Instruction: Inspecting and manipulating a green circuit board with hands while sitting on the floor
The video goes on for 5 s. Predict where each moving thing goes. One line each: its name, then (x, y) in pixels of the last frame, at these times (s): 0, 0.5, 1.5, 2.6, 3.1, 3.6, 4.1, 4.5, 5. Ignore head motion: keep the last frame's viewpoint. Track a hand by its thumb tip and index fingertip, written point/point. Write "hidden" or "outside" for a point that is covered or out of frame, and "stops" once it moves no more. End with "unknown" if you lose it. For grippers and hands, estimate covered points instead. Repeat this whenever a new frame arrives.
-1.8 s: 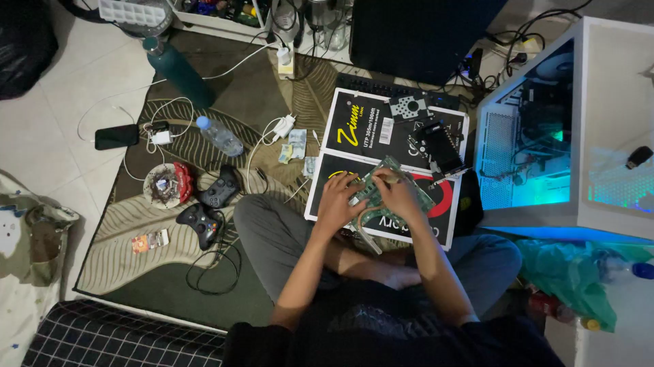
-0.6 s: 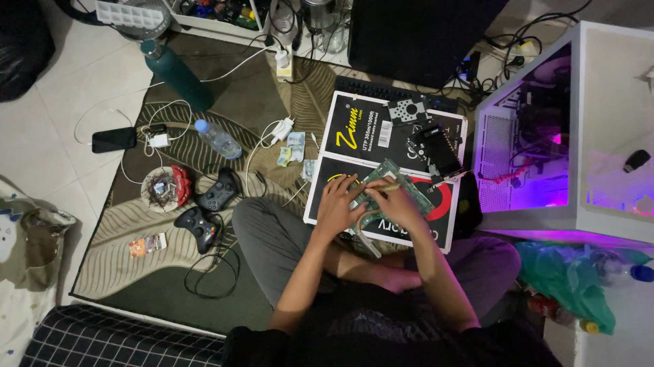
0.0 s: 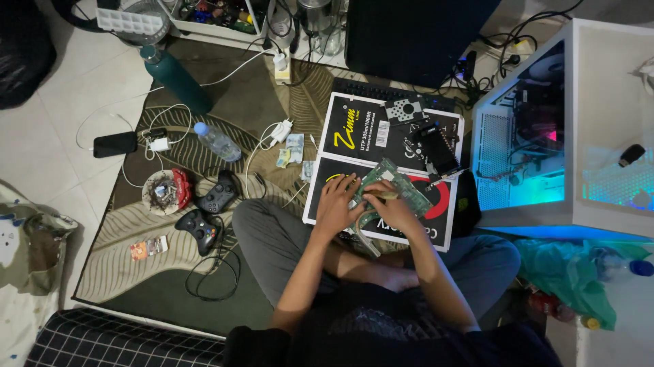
left hand: (365, 204)/(360, 181) (365, 205)/(361, 182) (365, 204)/(360, 181) (364, 205)/(363, 184) (365, 205)/(363, 183) (365, 205)/(359, 186) (366, 206)/(356, 196) stops

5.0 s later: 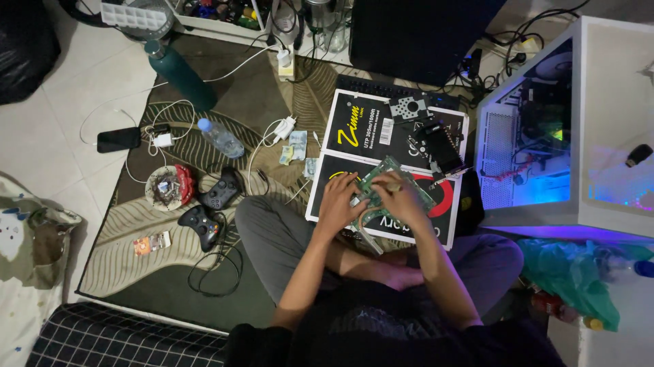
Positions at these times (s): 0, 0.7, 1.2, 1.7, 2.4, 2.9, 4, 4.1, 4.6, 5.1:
right hand: (374, 186)/(371, 183) (368, 197)/(363, 192) (369, 191)/(365, 187) (367, 193)/(365, 190) (365, 197)/(362, 193) (376, 184)/(373, 179) (365, 194)/(363, 189) (368, 193)/(365, 189) (370, 188)/(368, 183) (373, 183)/(371, 179)

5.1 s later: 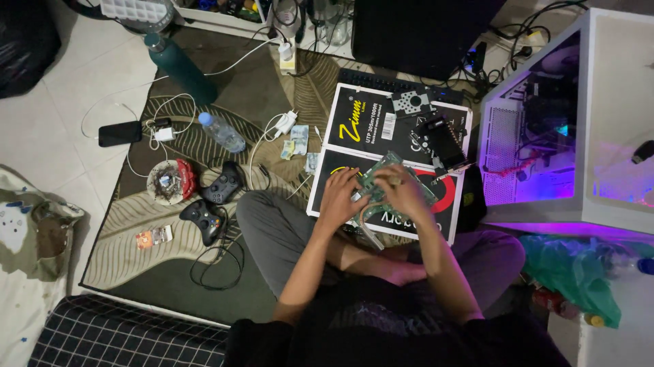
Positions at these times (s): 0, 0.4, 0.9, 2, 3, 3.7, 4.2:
right hand: (374, 178)/(372, 174) (378, 179)/(375, 173) (370, 192)/(366, 189) (376, 180)/(374, 178) (367, 189)/(363, 186) stops

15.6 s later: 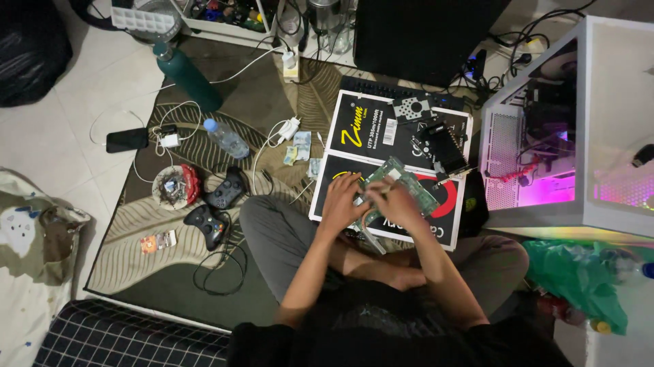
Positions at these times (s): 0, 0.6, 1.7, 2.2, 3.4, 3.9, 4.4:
small wooden-handled brush: (380, 190) (390, 184) (393, 184) (386, 189) (395, 180) (395, 203) (404, 192)
right hand: (365, 193)/(368, 190) (377, 187)/(375, 183) (379, 184)/(377, 181) (371, 191)/(371, 187) (383, 183)/(380, 177) (378, 197)/(374, 196) (386, 189)/(387, 185)

